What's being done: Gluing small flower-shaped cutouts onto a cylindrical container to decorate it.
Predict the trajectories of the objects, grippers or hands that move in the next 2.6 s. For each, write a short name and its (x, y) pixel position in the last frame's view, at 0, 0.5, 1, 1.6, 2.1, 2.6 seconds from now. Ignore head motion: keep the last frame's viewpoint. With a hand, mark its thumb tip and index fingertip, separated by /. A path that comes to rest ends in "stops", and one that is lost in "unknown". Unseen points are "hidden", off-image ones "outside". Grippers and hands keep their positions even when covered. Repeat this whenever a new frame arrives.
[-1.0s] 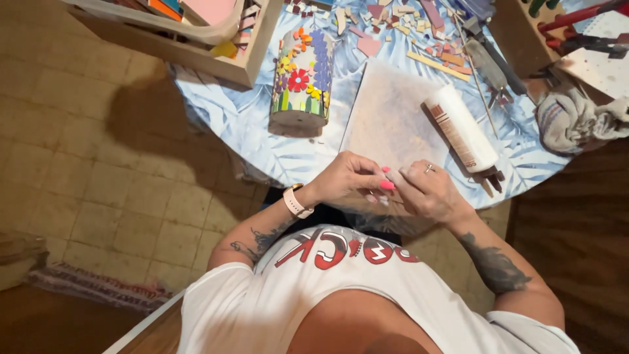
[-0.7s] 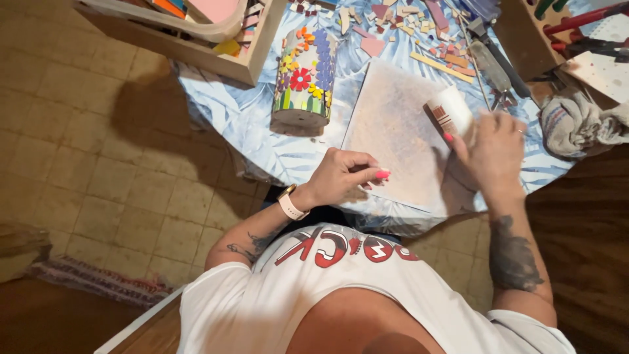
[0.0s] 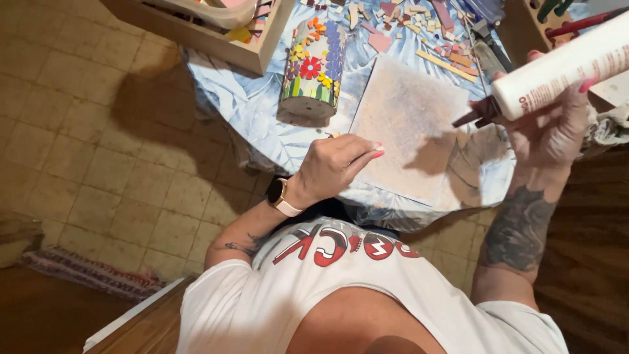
white glue bottle with dark nozzle: (565, 71) (537, 67) (519, 91) (520, 89) (524, 90) (523, 82)
small pale cutout piece: (380, 148) (373, 122) (376, 126) (378, 128) (381, 129) (378, 136)
left hand: (379, 154)/(374, 149) (372, 126)/(366, 123) (370, 125)/(364, 129) (377, 132)/(372, 132) (377, 129)/(376, 126) (378, 141)/(373, 138)
right hand: (569, 89)/(553, 49) (531, 99)/(562, 32) (492, 116)/(549, 69) (484, 107)/(557, 46) (484, 113)/(547, 64) (479, 112)/(525, 65)

